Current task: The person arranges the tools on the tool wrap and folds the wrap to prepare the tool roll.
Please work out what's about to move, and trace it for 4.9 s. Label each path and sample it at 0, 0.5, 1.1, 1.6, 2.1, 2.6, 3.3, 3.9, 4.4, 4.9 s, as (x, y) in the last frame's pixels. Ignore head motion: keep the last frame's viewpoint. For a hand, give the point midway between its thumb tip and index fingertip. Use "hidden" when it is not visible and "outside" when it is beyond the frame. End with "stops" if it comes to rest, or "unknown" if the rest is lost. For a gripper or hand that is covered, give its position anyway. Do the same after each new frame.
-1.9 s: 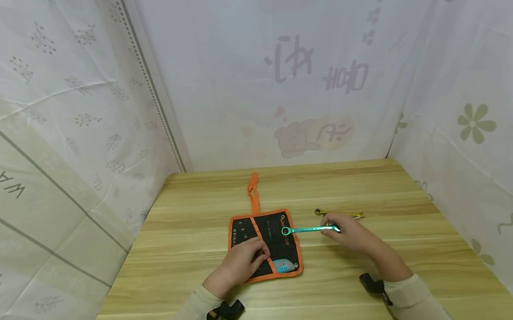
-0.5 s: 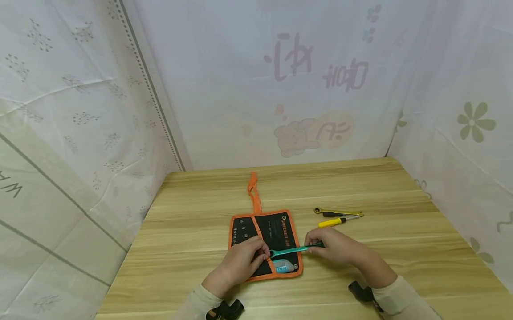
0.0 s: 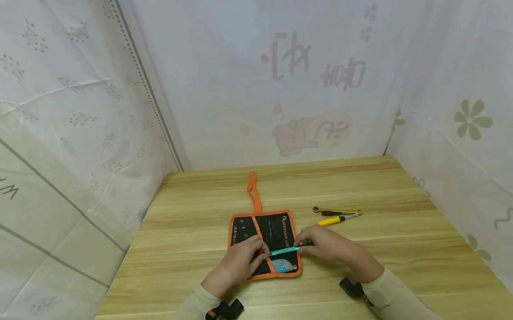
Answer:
teal wrench: (289, 250) (287, 254) (285, 254) (285, 254) (285, 254) (281, 254) (277, 255) stops
left hand: (262, 259) (262, 258) (263, 259) (249, 256) (248, 258) stops
right hand: (290, 254) (293, 253) (302, 259) (302, 258) (300, 256) (295, 259) (288, 257) (279, 260) stops

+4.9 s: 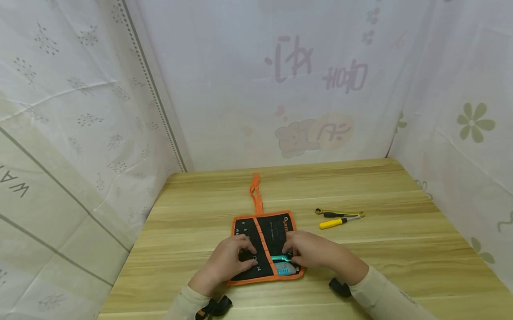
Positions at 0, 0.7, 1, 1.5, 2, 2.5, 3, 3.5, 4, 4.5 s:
gold wrench: (340, 212) (340, 212) (340, 212) (340, 212) (340, 212) (340, 212) (336, 206) (337, 207) (338, 205) (342, 202)
left hand: (251, 261) (252, 259) (253, 257) (257, 251) stops
right hand: (281, 261) (297, 241) (303, 234) (315, 225) (335, 211) (340, 210) (344, 213) (347, 217) (348, 214) (347, 210)

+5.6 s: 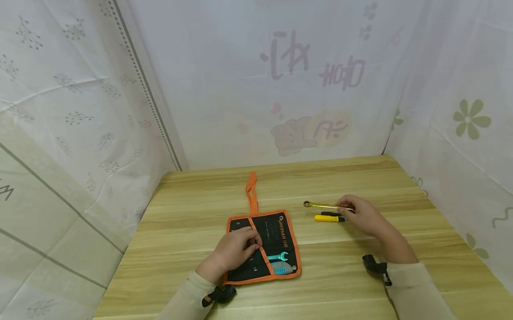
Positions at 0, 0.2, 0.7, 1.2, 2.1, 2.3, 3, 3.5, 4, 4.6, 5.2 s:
gold wrench: (329, 206) (324, 210) (313, 218) (300, 227) (290, 241) (290, 243) (285, 251) (286, 250) (286, 250) (285, 250) (281, 252)
right hand: (332, 209) (326, 213) (315, 220) (302, 229) (292, 241) (291, 243) (283, 254) (294, 254) (297, 253) (297, 253) (292, 254)

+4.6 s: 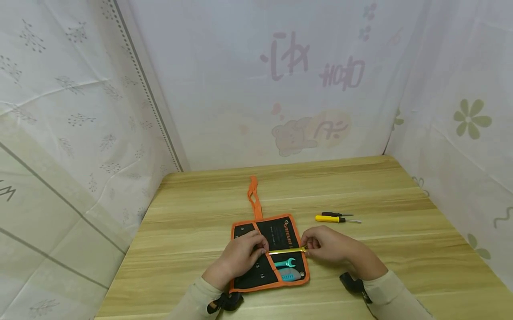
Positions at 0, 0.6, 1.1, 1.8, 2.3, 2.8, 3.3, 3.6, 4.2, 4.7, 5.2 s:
right hand: (297, 253) (292, 254) (286, 255) (279, 258) (278, 258) (285, 247) (306, 226) (319, 218) (337, 213) (339, 215) (339, 217)

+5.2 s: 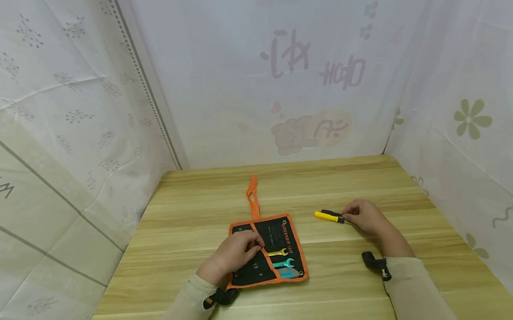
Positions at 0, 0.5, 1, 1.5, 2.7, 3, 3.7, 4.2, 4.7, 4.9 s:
black and orange tool wrap: (266, 251) (266, 251) (266, 250) (269, 252) (275, 255) (276, 256) stops
small black screwdriver: (333, 213) (333, 211) (329, 208) (313, 214) (286, 243) (286, 245) (283, 248) stops
left hand: (256, 250) (255, 250) (257, 249) (259, 249) (266, 253) stops
right hand: (338, 216) (338, 216) (335, 213) (319, 219) (295, 242) (293, 244) (287, 249) (282, 251) (283, 250) (287, 250)

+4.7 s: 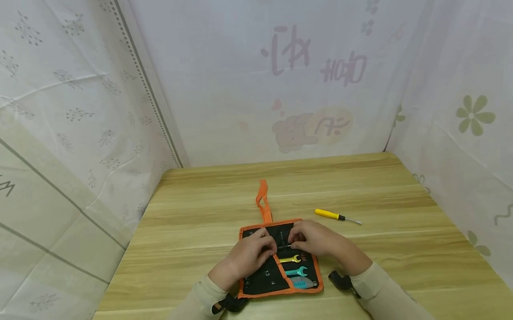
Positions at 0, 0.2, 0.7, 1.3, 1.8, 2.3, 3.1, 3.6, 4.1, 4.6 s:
left hand: (270, 255) (267, 252) (257, 251) (258, 254) (258, 253) (259, 254) (259, 254) (259, 254) (261, 251) (262, 246)
right hand: (284, 248) (288, 247) (294, 246) (293, 248) (285, 250) (276, 252) (273, 253) (274, 254) (283, 249) (295, 235)

